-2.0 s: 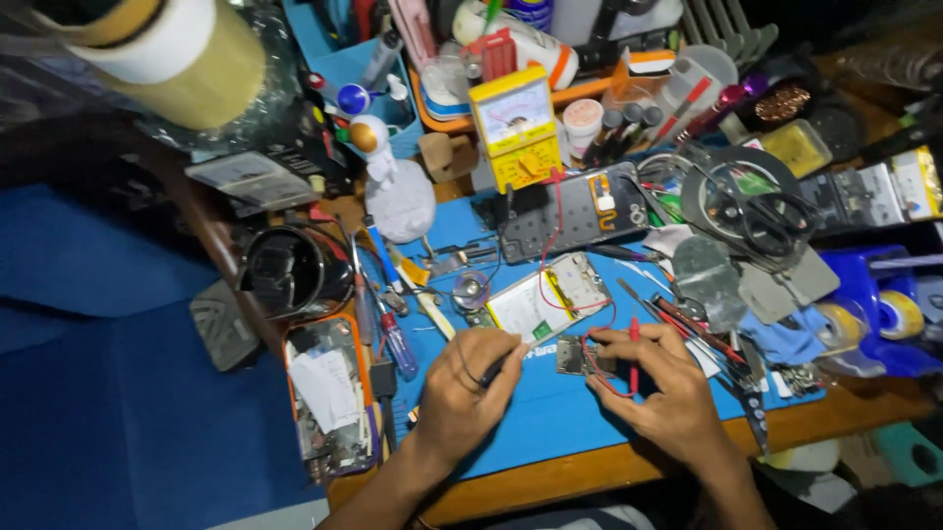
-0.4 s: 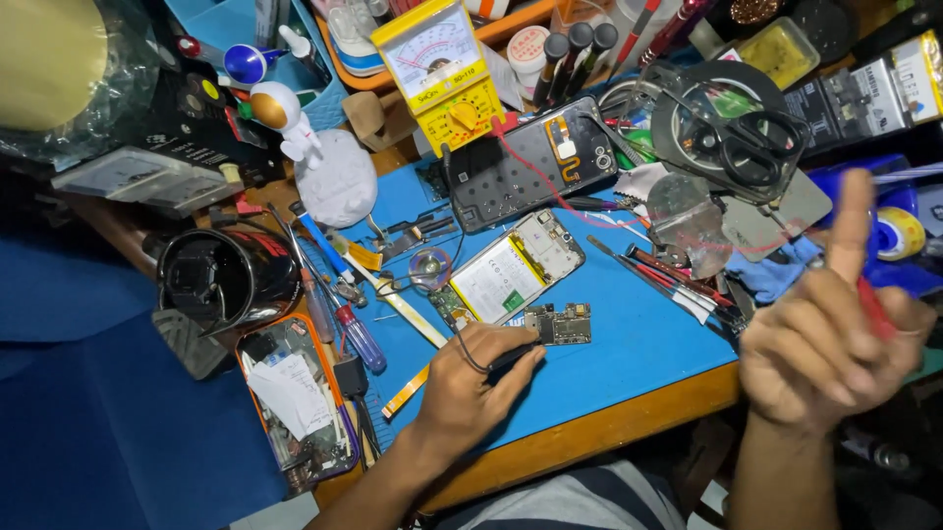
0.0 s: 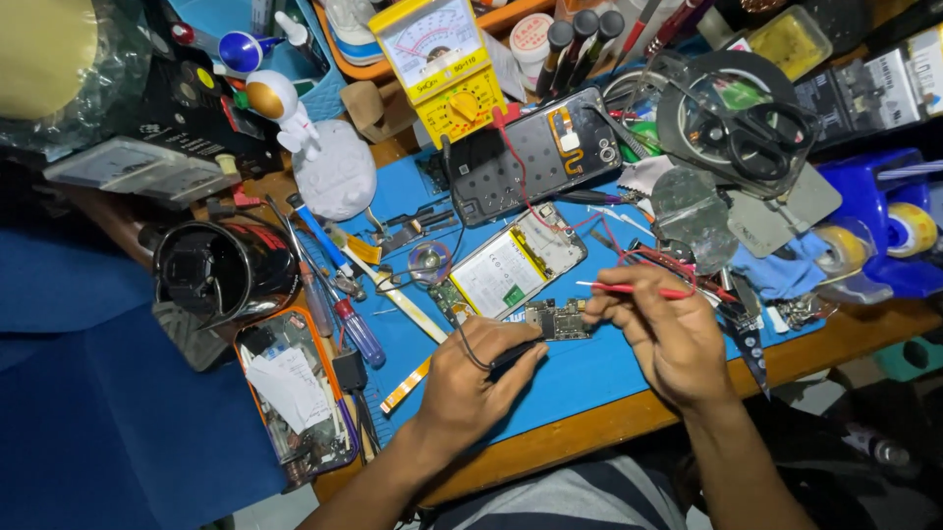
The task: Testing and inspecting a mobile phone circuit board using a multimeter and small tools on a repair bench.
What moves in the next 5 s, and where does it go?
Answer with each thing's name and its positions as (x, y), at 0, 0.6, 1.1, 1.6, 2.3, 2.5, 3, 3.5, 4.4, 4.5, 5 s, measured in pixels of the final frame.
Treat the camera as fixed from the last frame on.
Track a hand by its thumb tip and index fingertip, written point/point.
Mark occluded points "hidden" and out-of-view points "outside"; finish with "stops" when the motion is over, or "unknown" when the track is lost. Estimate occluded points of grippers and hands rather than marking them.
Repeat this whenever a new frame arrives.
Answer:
small phone circuit board: (558, 319) (558, 319) (558, 319) (558, 319) (558, 319) (558, 319) (558, 319) (555, 329) (560, 360) (562, 361) (550, 356)
red multimeter probe: (641, 290) (628, 290) (615, 303) (630, 292) (630, 296) (639, 298) (616, 261) stops
black multimeter probe: (511, 355) (517, 359) (510, 349) (509, 351) (506, 357) (503, 374) (467, 412) (486, 415) (476, 362) (482, 361) (478, 352)
left hand: (545, 352)/(538, 333) (550, 352)/(545, 336) (542, 342)/(535, 321) (542, 344)/(535, 323) (540, 342)/(536, 328) (509, 360)/(522, 359) (501, 371)/(494, 400) (558, 382)/(499, 392) (549, 388)/(501, 387) (536, 382)/(508, 391) (512, 366)/(561, 368)
right hand: (647, 288)/(611, 280) (631, 285)/(604, 273) (597, 304)/(582, 302) (622, 290)/(599, 286) (609, 296)/(601, 287) (626, 289)/(601, 286) (617, 288)/(647, 242) (583, 349)/(588, 309) (618, 327)/(609, 298) (617, 330)/(609, 308) (609, 338)/(605, 325)

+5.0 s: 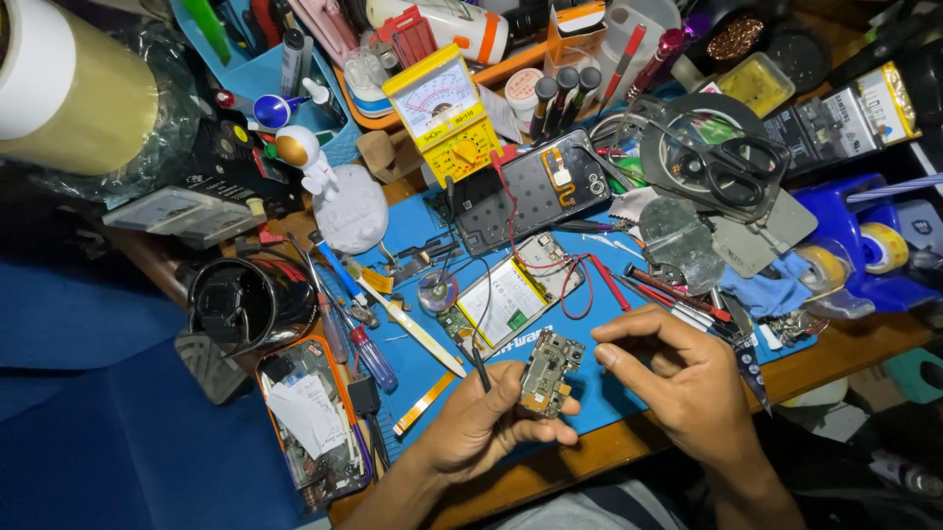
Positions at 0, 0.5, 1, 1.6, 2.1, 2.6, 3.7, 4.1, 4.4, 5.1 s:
small phone circuit board: (550, 372) (557, 376) (559, 384) (556, 389) (562, 406) (519, 353) (526, 368) (531, 365) (536, 367) (541, 379)
black multimeter probe: (482, 371) (486, 381) (488, 380) (490, 382) (503, 395) (464, 365) (473, 376) (479, 372) (491, 374) (495, 374)
left hand: (513, 382)/(561, 385) (551, 402)/(504, 413) (560, 418)/(495, 411) (560, 428)/(497, 414) (568, 450)/(504, 423) (533, 380)/(481, 392) (513, 402)/(531, 360) (522, 394)/(527, 365) (533, 398)/(537, 377) (540, 402)/(537, 391)
right hand: (603, 353)/(598, 341) (577, 363)/(586, 341) (576, 368)/(580, 347) (575, 378)/(570, 347) (574, 393)/(540, 361) (547, 288)/(521, 251) (569, 379)/(570, 360) (559, 389)/(560, 363) (556, 385)/(554, 361) (556, 390)/(541, 354)

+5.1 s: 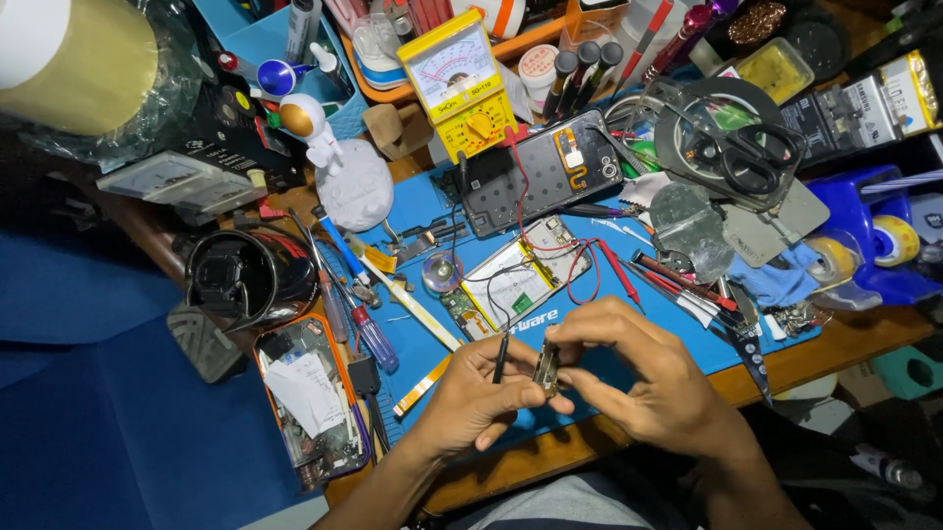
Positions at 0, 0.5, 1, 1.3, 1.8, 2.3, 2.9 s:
small phone circuit board: (548, 365) (540, 339) (517, 329) (545, 347) (555, 353) (563, 338) (563, 338)
black multimeter probe: (501, 359) (509, 353) (494, 354) (503, 355) (506, 366) (459, 364) (435, 349)
left hand: (547, 389)/(543, 378) (542, 370)/(540, 359) (534, 366)/(512, 335) (546, 370)/(511, 348) (559, 381)/(511, 361) (456, 376)/(465, 394) (422, 338)/(446, 382)
right hand: (566, 376)/(552, 340) (565, 365)/(552, 332) (533, 271)/(526, 234) (607, 303)/(609, 269) (590, 351)/(581, 318) (595, 333)/(599, 307) (631, 312)/(629, 284)

